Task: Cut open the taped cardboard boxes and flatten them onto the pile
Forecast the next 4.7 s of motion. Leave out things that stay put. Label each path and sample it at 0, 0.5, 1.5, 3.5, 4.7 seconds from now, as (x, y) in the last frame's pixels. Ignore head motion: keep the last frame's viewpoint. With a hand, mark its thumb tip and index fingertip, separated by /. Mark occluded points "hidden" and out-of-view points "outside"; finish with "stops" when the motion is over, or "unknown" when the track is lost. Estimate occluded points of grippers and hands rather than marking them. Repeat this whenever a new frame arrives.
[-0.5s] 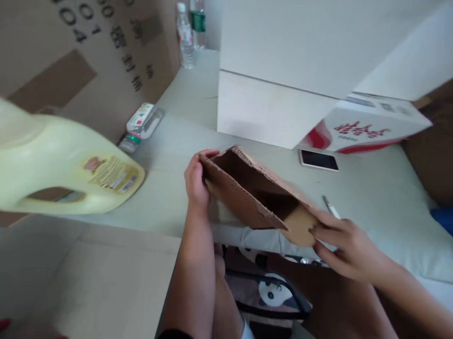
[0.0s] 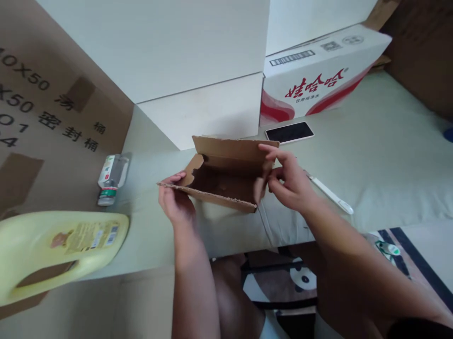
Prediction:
small brown cardboard box: (223, 174) (237, 186) (245, 161) (200, 201) (226, 186)
white utility knife: (331, 194) (331, 194) (331, 194) (310, 184) (317, 182)
left hand: (165, 186)/(176, 183) (192, 183)/(184, 169) (215, 189)/(223, 206) (175, 190)/(185, 189) (178, 189)/(200, 183)
right hand: (267, 182)/(265, 167) (276, 190)/(289, 157) (268, 199)/(258, 169) (316, 197)/(309, 187) (269, 188)/(282, 162)

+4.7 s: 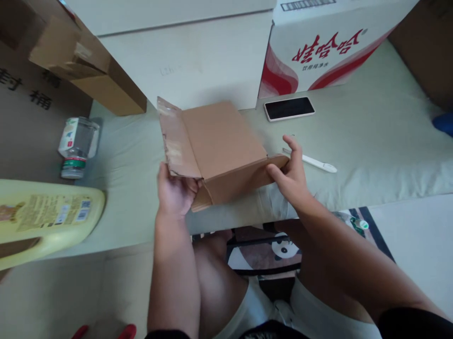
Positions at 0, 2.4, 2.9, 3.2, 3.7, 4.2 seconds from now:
small brown cardboard box: (219, 153) hidden hidden hidden hidden (406, 32)
small brown cardboard box: (99, 71) (99, 71) (99, 71) (97, 74) (202, 180) (231, 177)
left hand: (159, 156)/(187, 154) (243, 165)/(243, 171) (190, 160)/(193, 161) (159, 159)/(160, 161) (82, 194)/(112, 177) (163, 158)/(165, 153)

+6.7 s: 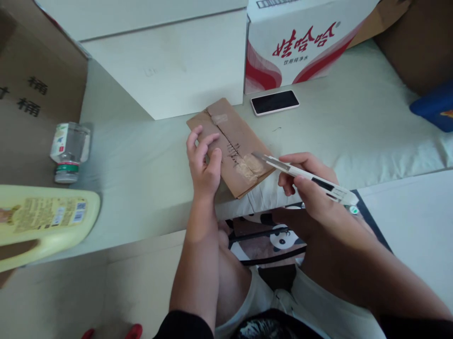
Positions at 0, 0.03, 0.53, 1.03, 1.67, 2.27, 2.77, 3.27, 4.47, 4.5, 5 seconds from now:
small brown cardboard box: (231, 146) (231, 146) (231, 146) (225, 147) (241, 145) (252, 149) (248, 166) (260, 143) (372, 10) (372, 10) hidden
white utility knife: (311, 180) (308, 181) (288, 184) (365, 180) (300, 166) stops
left hand: (217, 146)/(218, 138) (217, 146)/(218, 138) (216, 147)/(219, 138) (200, 147)/(200, 138) (201, 149)/(195, 150) (206, 153)/(203, 147) (199, 154)/(201, 154) unknown
right hand: (286, 175)/(275, 167) (286, 176)/(275, 168) (271, 181)/(256, 172) (346, 178)/(321, 170) (269, 180)/(266, 154) (298, 151)/(296, 161) unknown

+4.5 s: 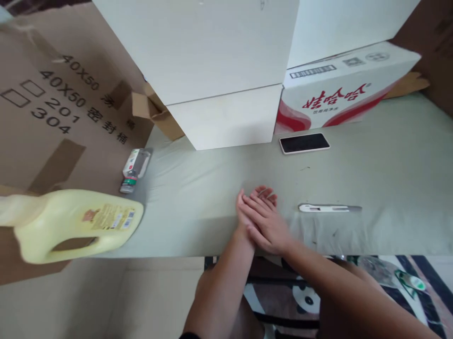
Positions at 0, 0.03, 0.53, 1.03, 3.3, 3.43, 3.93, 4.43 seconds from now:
small brown cardboard box: (159, 115) (159, 115) (159, 115) (159, 115) (266, 175) (263, 179) (270, 178) (276, 173)
white utility knife: (329, 208) (329, 208) (329, 208) (329, 208) (329, 208) (329, 208) (329, 203) (362, 239)
right hand: (247, 226)/(236, 205) (246, 224)/(235, 203) (246, 219)/(238, 214) (179, 166)/(171, 155) (287, 206)/(276, 187) (283, 209)/(279, 186) (337, 209)/(331, 204) (310, 221)/(311, 215)

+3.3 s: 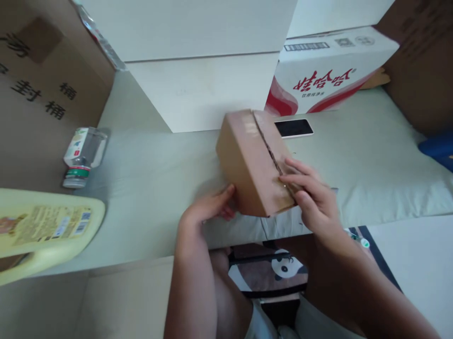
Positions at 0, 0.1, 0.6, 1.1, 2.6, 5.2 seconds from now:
small brown cardboard box: (256, 162) (253, 167) (257, 167) (262, 162) (242, 176) (411, 4)
white utility knife: (314, 192) (314, 192) (312, 187) (370, 221) (328, 188) (328, 188)
left hand: (232, 178)/(231, 201) (223, 171)/(219, 169) (240, 174)/(243, 161) (253, 171)/(254, 157) (207, 170)/(211, 174) (197, 164)/(203, 166)
right hand: (288, 194)/(276, 174) (280, 197)/(279, 173) (319, 193)/(313, 189) (314, 207)/(319, 201) (280, 208)/(272, 196) (280, 124)/(287, 126)

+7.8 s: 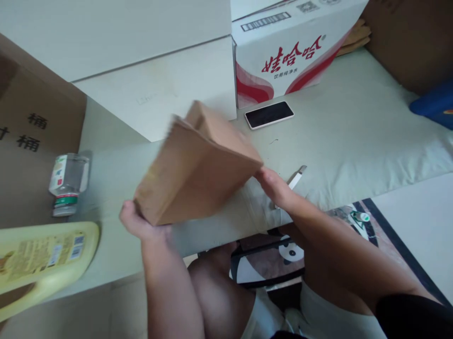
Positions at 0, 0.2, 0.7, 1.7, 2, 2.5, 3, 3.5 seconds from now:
small brown cardboard box: (198, 168) (220, 164) (248, 148) (235, 156) (243, 157) (235, 162) (230, 163) (239, 164)
white utility knife: (294, 180) (294, 180) (294, 180) (315, 188) (324, 192) (304, 201) (287, 216) (334, 238)
left hand: (146, 192)/(163, 179) (191, 185)/(189, 178) (205, 182)/(198, 161) (250, 196)/(226, 173) (261, 199)/(238, 177) (259, 199)/(235, 178) (255, 195)/(235, 180) (259, 202)/(233, 174)
right hand: (264, 173)/(239, 162) (254, 194)/(234, 164) (259, 194)/(248, 176) unknown

